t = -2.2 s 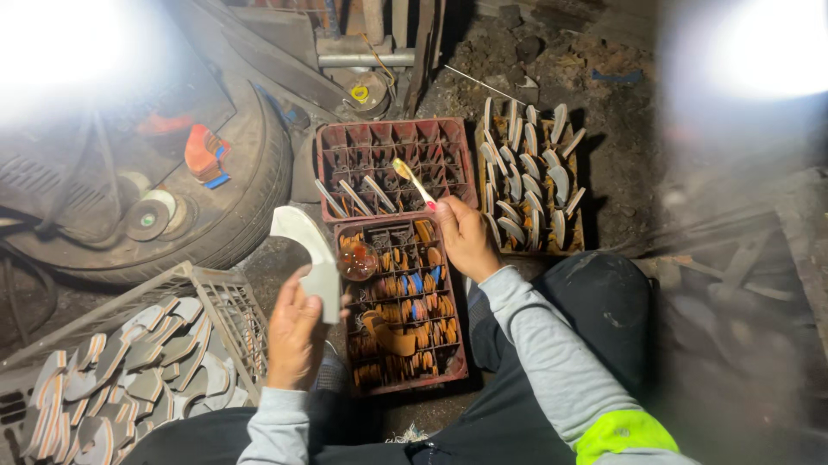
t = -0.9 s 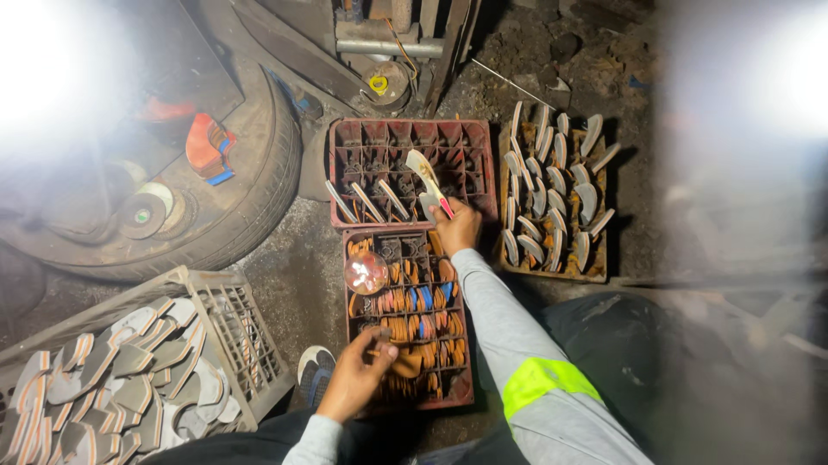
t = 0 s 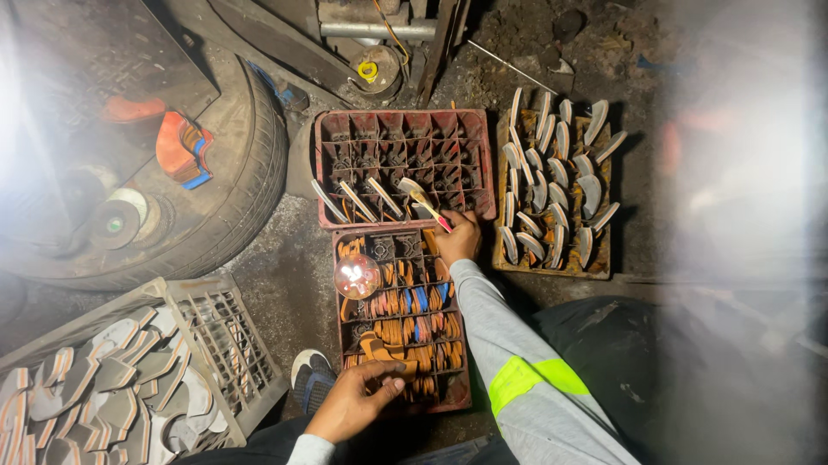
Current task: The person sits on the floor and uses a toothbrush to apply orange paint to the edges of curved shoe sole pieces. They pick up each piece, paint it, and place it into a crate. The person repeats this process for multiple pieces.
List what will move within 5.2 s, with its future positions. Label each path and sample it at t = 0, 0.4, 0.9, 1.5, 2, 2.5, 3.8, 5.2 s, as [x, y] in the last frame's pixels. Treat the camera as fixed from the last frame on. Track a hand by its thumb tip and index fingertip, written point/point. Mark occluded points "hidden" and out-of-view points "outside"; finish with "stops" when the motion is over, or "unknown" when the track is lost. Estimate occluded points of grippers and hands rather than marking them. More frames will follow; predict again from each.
white and pink toothbrush: [433, 213] [442, 172] [445, 270] [417, 257] [416, 260] [415, 259] [403, 277] [370, 286]
left hand: [401, 384]/[400, 369] [355, 361]/[345, 343] [366, 372]/[374, 350] [391, 373]/[389, 365] [389, 377]/[391, 359] [388, 378]/[388, 365] [384, 368]/[378, 349] [267, 384]/[245, 335]
right hand: [440, 222]/[444, 212] [442, 177]/[442, 175] [454, 291]/[461, 273] [441, 272]/[440, 258] [438, 275]/[436, 259] [435, 275]/[436, 259] [430, 285]/[420, 272] [396, 293]/[388, 282]

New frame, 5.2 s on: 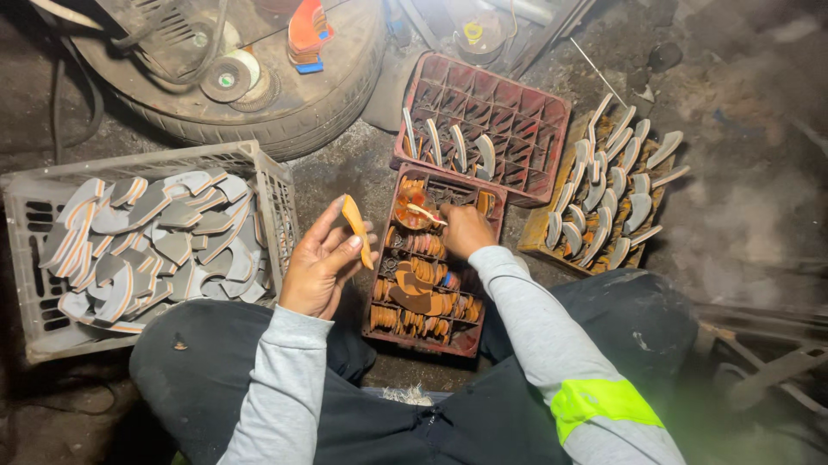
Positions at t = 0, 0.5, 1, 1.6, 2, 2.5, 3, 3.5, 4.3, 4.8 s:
white and pink toothbrush: [430, 216] [466, 198] [465, 223] [461, 242] [469, 220] [458, 239] [463, 226] [437, 249] [449, 235] [468, 221]
orange curved sole piece: [357, 229] [383, 224] [412, 234] [417, 235] [427, 248] [423, 246] [416, 236] [408, 225] [417, 238] [410, 231]
left hand: [357, 240]/[343, 198] [370, 230]/[377, 206] [390, 240]/[406, 215] [394, 239]/[411, 221] [403, 248]/[421, 234] [402, 245]/[419, 232] [393, 241]/[410, 222] [379, 225]/[399, 213] [389, 235]/[410, 227] [386, 233]/[406, 217]
right hand: [451, 228]/[446, 218] [498, 215]/[489, 209] [493, 239]/[487, 225] [495, 250]/[486, 236] [502, 236]/[496, 223] [489, 243]/[485, 230] [492, 237]/[487, 226] [470, 263]/[462, 248] [478, 244]/[471, 233] [493, 234]/[486, 224]

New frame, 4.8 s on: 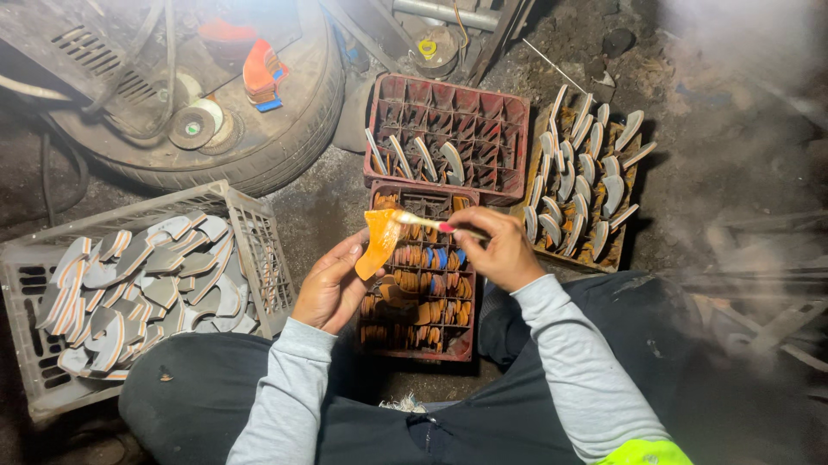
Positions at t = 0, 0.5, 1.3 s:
orange curved sole piece: [379, 242] [369, 241] [390, 259]
left hand: [355, 247]/[374, 228] [372, 260]/[362, 213] [363, 262]/[377, 263]
right hand: [459, 233]/[451, 224] [421, 265]/[413, 263] [437, 242]/[431, 239]

